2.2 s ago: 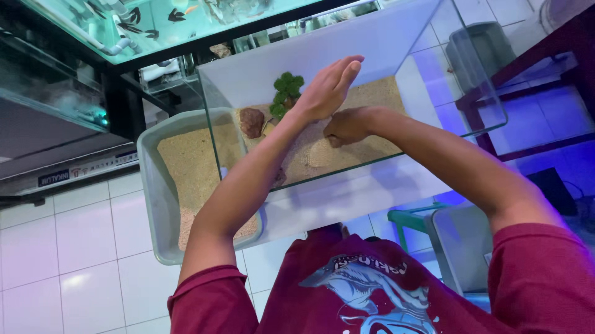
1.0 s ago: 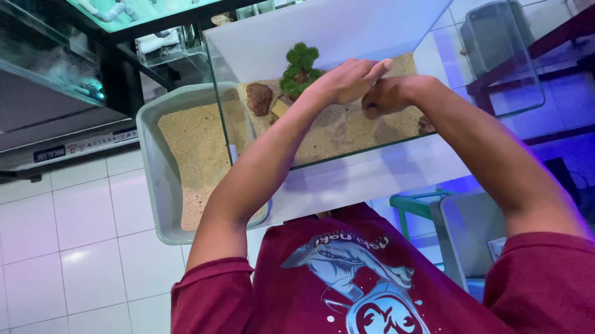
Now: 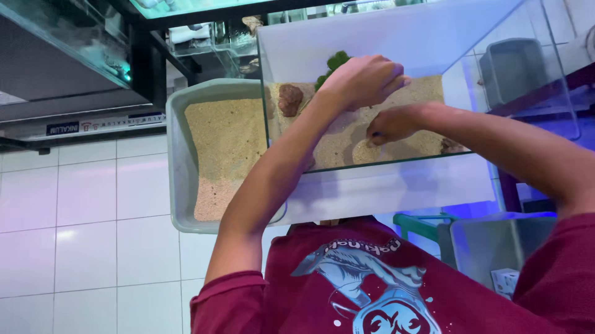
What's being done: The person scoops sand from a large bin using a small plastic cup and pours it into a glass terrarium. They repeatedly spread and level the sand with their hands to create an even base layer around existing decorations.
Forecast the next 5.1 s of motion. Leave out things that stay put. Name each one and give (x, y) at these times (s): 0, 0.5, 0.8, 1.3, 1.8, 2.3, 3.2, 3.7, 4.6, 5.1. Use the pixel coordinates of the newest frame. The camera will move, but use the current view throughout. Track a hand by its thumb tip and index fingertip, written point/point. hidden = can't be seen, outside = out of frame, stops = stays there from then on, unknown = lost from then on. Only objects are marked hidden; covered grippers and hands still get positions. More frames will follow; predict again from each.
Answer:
clear plastic scoop with blue handle: (366, 151) (326, 162) (325, 163) (334, 162) (329, 164) (344, 148) (366, 143) (397, 134) (420, 122) (436, 105)
left hand: (408, 79)/(385, 88) (395, 65)/(374, 72) (388, 59)/(368, 70) (386, 60)/(364, 71) (387, 60)/(366, 71) (392, 63)/(367, 75) (398, 87)/(384, 91) (401, 99)/(388, 105) (403, 106)/(378, 112) (404, 107)/(379, 112)
right hand: (371, 143)/(377, 145) (333, 162)/(338, 153) (333, 165)/(340, 153) (337, 160)/(348, 152) (327, 161)/(348, 157) (350, 142)/(357, 137) (377, 140)/(375, 134) (408, 133)/(407, 125) (436, 119)/(436, 117) (452, 99)/(466, 101)

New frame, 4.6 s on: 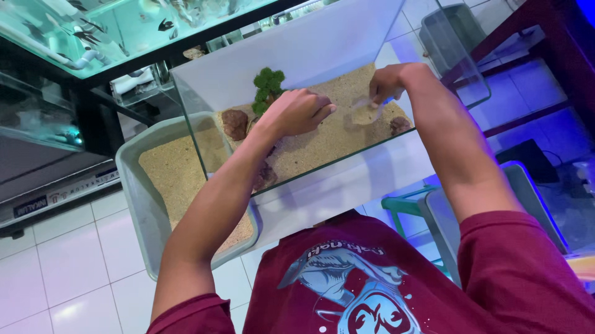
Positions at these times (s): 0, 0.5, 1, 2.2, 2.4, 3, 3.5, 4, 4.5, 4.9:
clear plastic scoop with blue handle: (363, 113) (373, 93) (373, 76) (337, 95) (335, 99) (288, 163) (196, 246) (189, 194) (200, 144) (177, 185)
left hand: (334, 107)/(313, 117) (334, 107)/(315, 117) (335, 107)/(338, 103) (330, 91)/(333, 61) (327, 78)/(333, 68) (262, 135)/(286, 133) (158, 216)/(196, 210) (157, 236)/(166, 228) (166, 243)/(170, 235) (170, 241)/(175, 236)
right hand: (375, 107)/(377, 104) (386, 84)/(398, 83) (383, 73)/(395, 67) (339, 89)/(338, 79) (340, 85)/(342, 86) (302, 142)/(299, 152) (206, 244)/(194, 229) (193, 202)/(198, 187) (195, 156)/(209, 144) (178, 188)/(187, 182)

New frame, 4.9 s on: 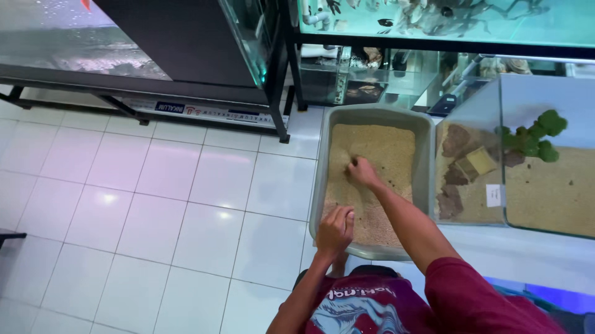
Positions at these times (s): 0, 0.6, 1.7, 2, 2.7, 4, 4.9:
clear plastic scoop with blue handle: (343, 162) (359, 181) (566, 172) outside outside outside outside
left hand: (353, 213)/(353, 209) (332, 193)/(335, 179) (520, 127)/(560, 124) outside (593, 130)/(590, 139) outside outside
right hand: (346, 166)/(350, 164) (374, 184)/(365, 183) outside/(592, 197) outside outside outside outside

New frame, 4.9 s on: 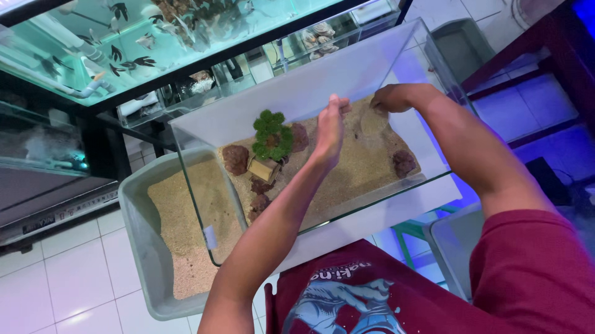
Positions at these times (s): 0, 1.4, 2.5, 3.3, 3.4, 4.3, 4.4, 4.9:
clear plastic scoop with blue handle: (373, 120) (371, 119) (370, 101) (360, 105) (360, 108) (344, 116) (343, 112) (340, 104)
left hand: (332, 94)/(347, 102) (329, 89)/(344, 96) (333, 91)/(346, 98) (331, 91)/(346, 96) (331, 91)/(346, 97) (324, 88)/(340, 91) (323, 86)/(339, 90) (320, 86)/(335, 89)
right hand: (374, 112)/(375, 111) (371, 112)/(372, 113) (379, 90)/(373, 87) (372, 99)/(377, 98) (373, 103)/(378, 102) (341, 121)/(355, 109) (342, 112)/(352, 101) (348, 113)/(346, 97)

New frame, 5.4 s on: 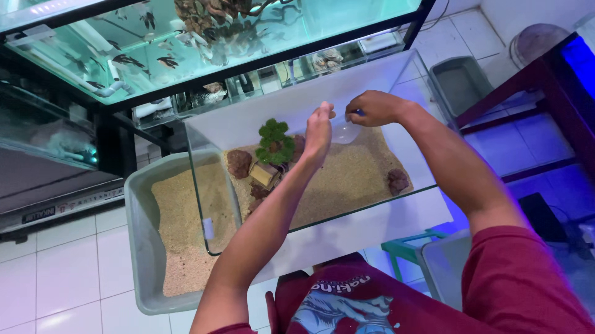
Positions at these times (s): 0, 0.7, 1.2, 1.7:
clear plastic scoop with blue handle: (345, 130) (329, 127) (235, 215) (141, 263)
left hand: (326, 101)/(334, 105) (317, 93)/(339, 108) (235, 155)/(260, 168) (119, 222)/(147, 237)
right hand: (348, 117)/(347, 119) (334, 114)/(338, 118) (245, 221)/(236, 196) (149, 276)/(151, 247)

